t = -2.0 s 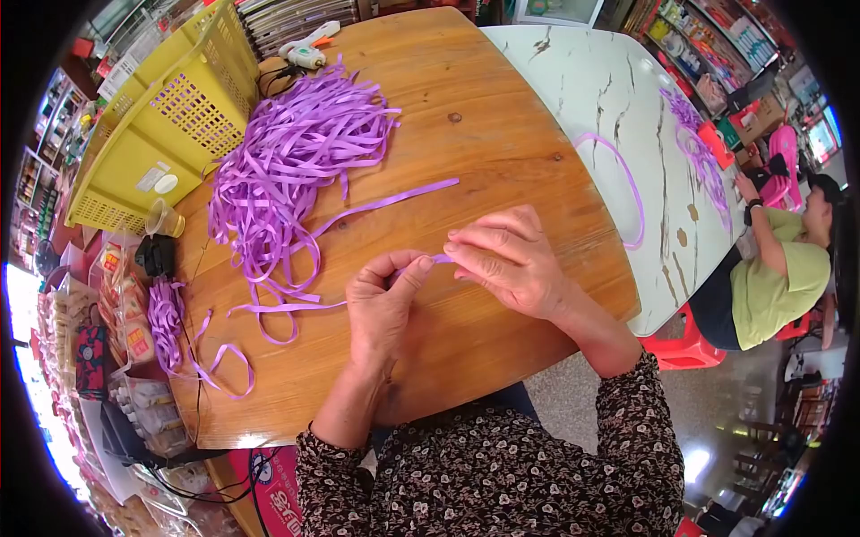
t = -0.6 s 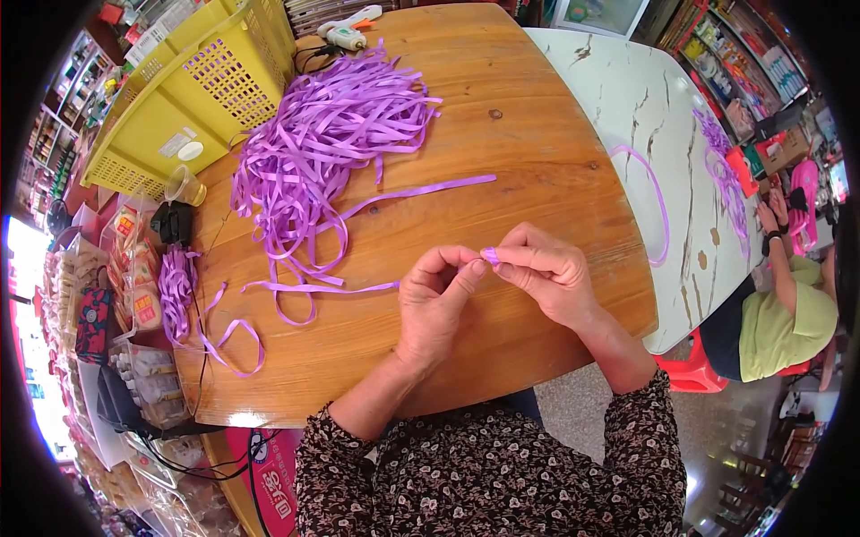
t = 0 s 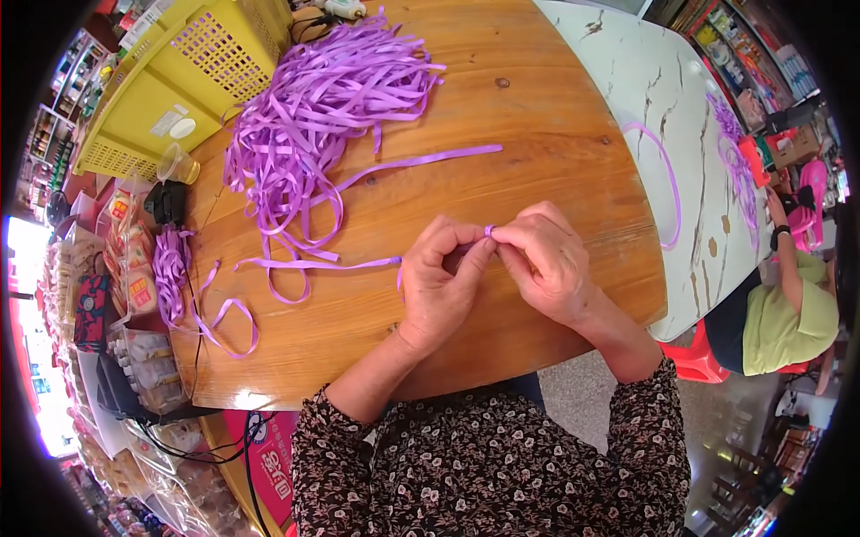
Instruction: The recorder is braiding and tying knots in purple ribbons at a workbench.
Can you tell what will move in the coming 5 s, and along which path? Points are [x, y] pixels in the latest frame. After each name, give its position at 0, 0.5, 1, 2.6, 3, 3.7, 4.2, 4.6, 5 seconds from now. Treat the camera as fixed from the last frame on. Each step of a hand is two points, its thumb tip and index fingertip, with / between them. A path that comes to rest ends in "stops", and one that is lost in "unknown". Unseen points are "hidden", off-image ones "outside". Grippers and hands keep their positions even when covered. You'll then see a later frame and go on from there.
purple ribbon with clasp ends: [437, 252] [445, 252] [433, 256] [447, 258] [440, 255] [448, 255] [452, 257] stops
left hand: [490, 243]/[487, 237] [487, 245]/[487, 244] [478, 243]/[482, 241] [502, 265]/[502, 257] [478, 245]/[479, 235] [487, 248]/[487, 239] [494, 258]/[494, 244] [491, 258]/[492, 242] [487, 253]/[486, 240]
right hand: [503, 242]/[499, 230] [502, 247]/[496, 218] [507, 253]/[491, 234] [510, 234]/[507, 238] [506, 241]/[508, 227] [505, 247]/[509, 241] [510, 247]/[514, 243] [517, 242]/[521, 237] [521, 233]/[518, 217]

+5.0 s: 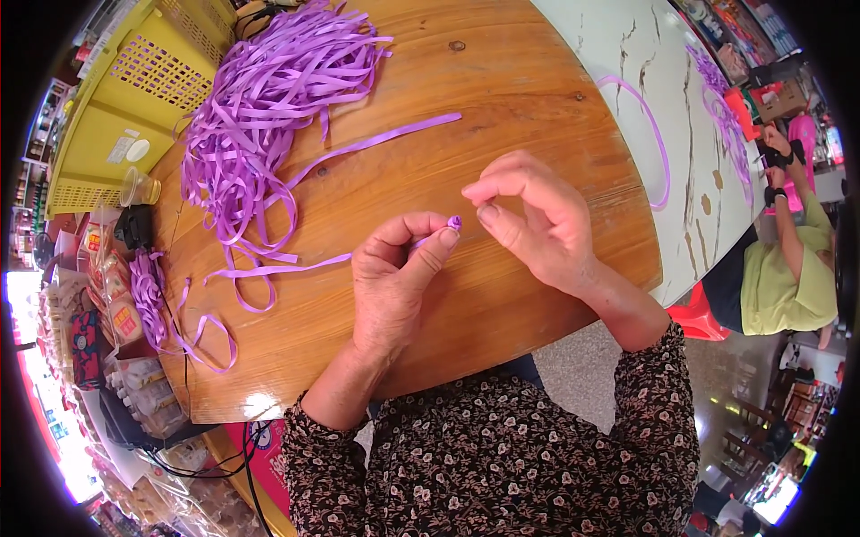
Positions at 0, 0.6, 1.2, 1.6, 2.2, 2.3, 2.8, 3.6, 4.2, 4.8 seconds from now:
purple ribbon with clasp ends: [414, 246] [418, 248] [414, 246] [410, 246] [399, 249] [398, 248] [406, 276] [376, 253] [425, 247] [460, 231]
left hand: [449, 237]/[446, 223] [456, 238]/[456, 228] [449, 238]/[449, 225] [449, 236]/[453, 230] [436, 238]/[436, 241] [430, 238]/[432, 240] [393, 230]/[400, 228] [232, 225]/[242, 216] [203, 236]/[173, 230] [437, 238]/[438, 222]
right hand: [486, 211]/[479, 193] [476, 226]/[476, 218] [477, 222]/[471, 202] [478, 251]/[453, 223] [490, 224]/[475, 209] [486, 220]/[474, 206] [413, 292]/[387, 236] [391, 281]/[363, 227] [481, 221]/[467, 200] [487, 238]/[475, 194]

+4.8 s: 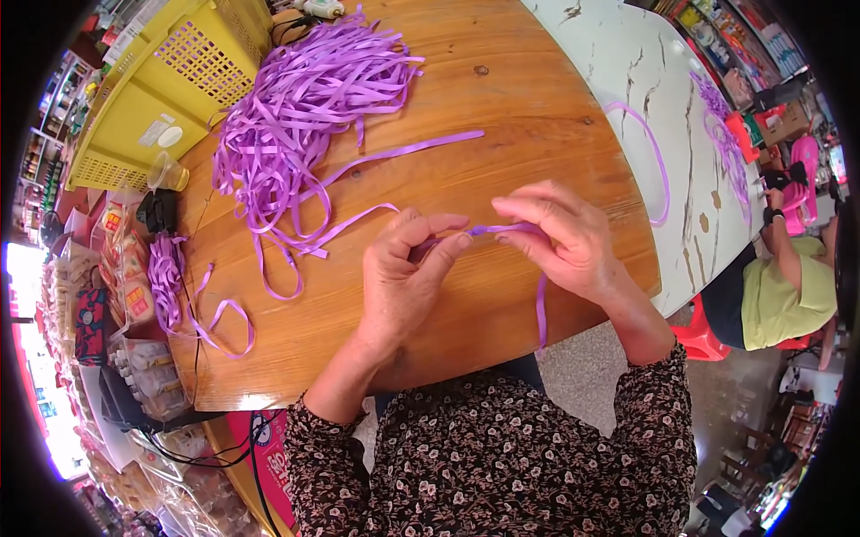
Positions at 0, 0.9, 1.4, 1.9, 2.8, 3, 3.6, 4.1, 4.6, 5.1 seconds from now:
purple ribbon with clasp ends: [481, 231] [462, 242] [458, 197] [435, 198] [469, 260] [449, 268] [439, 283] [445, 299] stops
left hand: [460, 237]/[461, 223] [444, 252]/[442, 241] [258, 271]/[253, 263] [177, 294]/[178, 287] [310, 250]/[307, 224] [353, 253]/[355, 223] [408, 249]/[402, 227] [426, 252]/[424, 235] [431, 255]/[429, 238] [441, 262]/[435, 248]
right hand: [504, 238]/[497, 198] [484, 238]/[477, 230] [663, 162]/[662, 151] [677, 160]/[675, 149] [636, 146]/[636, 129] [529, 198]/[517, 179] [458, 236]/[457, 204] [456, 243]/[452, 220] [457, 245]/[451, 230] [457, 259]/[447, 236]

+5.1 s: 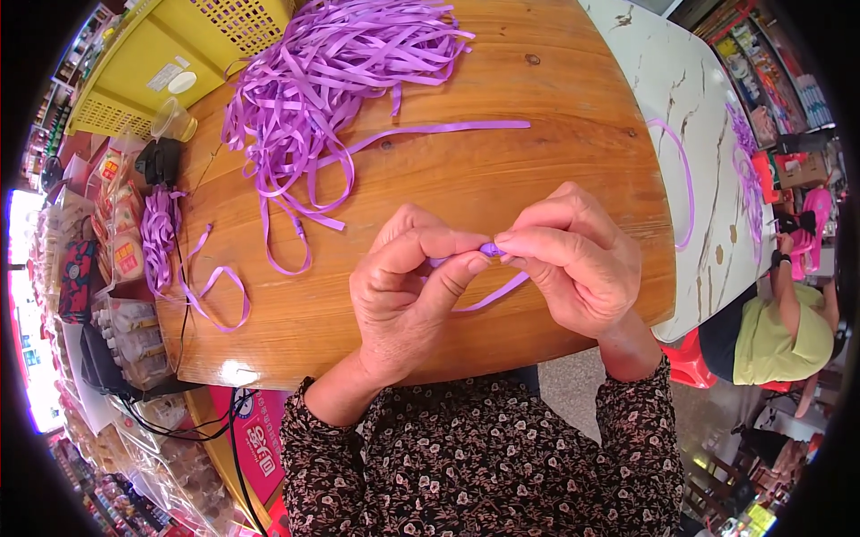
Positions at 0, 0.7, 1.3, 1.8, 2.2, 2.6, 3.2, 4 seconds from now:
purple ribbon with clasp ends: [492, 298] [493, 315] [496, 326] [509, 327] [511, 319] [512, 305] [515, 305] [506, 354]
left hand: [484, 260]/[482, 244] [485, 277]/[478, 269] [468, 251]/[466, 241] [476, 249]/[478, 232] [475, 246]/[477, 227] [487, 259]/[478, 241] [462, 307]/[480, 262] [491, 266]/[479, 239]
right hand: [504, 260]/[504, 235] [505, 274]/[506, 257] [487, 248]/[482, 209] [494, 245]/[490, 215] [497, 242]/[491, 213] [511, 249]/[503, 225] [502, 292]/[511, 273] [508, 263]/[496, 217]

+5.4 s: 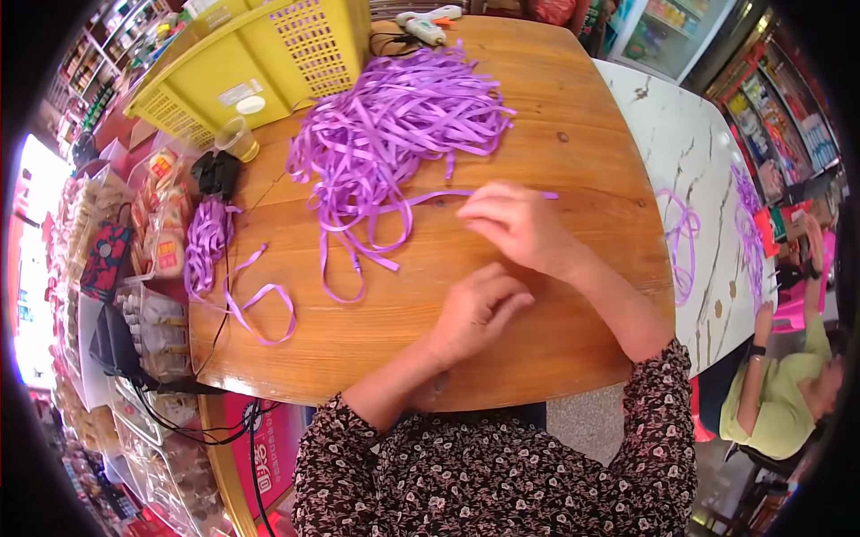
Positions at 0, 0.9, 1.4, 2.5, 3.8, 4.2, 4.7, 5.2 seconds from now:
long purple ribbon: hidden [463, 208] [528, 260] [535, 217] [520, 283] [516, 298] [532, 287] [493, 237]
left hand: [524, 297]/[522, 293] [522, 267]/[518, 273] [466, 223]/[472, 208] [440, 211]/[439, 201] [390, 206]/[401, 166] [381, 203]/[382, 180] [535, 291]/[544, 279] [430, 217]/[415, 183]
right hand: [477, 222]/[472, 212] [542, 202]/[534, 212] [574, 270]/[572, 272] [624, 227]/[608, 228] [572, 309]/[566, 290] [603, 298]/[599, 282] [550, 285]/[548, 271] [531, 250]/[528, 239]

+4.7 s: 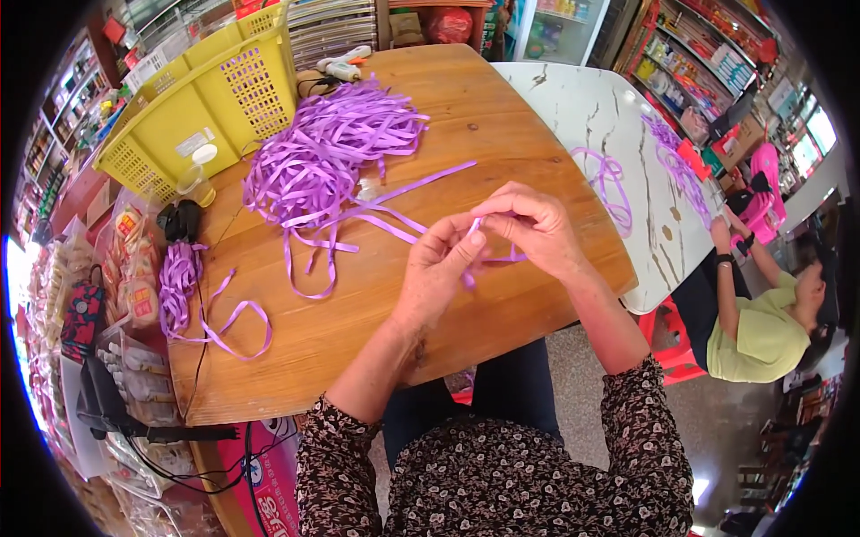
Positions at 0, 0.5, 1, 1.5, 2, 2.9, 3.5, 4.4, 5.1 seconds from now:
long purple ribbon: [473, 231] [432, 211] [450, 223] [450, 224] [432, 227] [427, 212] [444, 224] [447, 238] [451, 230]
left hand: [476, 232]/[481, 223] [374, 198]/[357, 170] [442, 224]/[443, 226] [435, 227]/[434, 224] [423, 229]/[427, 229] [421, 227]/[424, 217] [436, 231]/[438, 227] [450, 244]/[447, 244] [452, 235]/[448, 231]
right hand: [488, 223]/[482, 213] [467, 213]/[462, 205] [466, 220]/[461, 211] [470, 218]/[464, 202] [450, 243]/[445, 235] [444, 229]/[433, 209] [451, 233]/[445, 217] [468, 246]/[456, 222] [464, 231]/[464, 232]

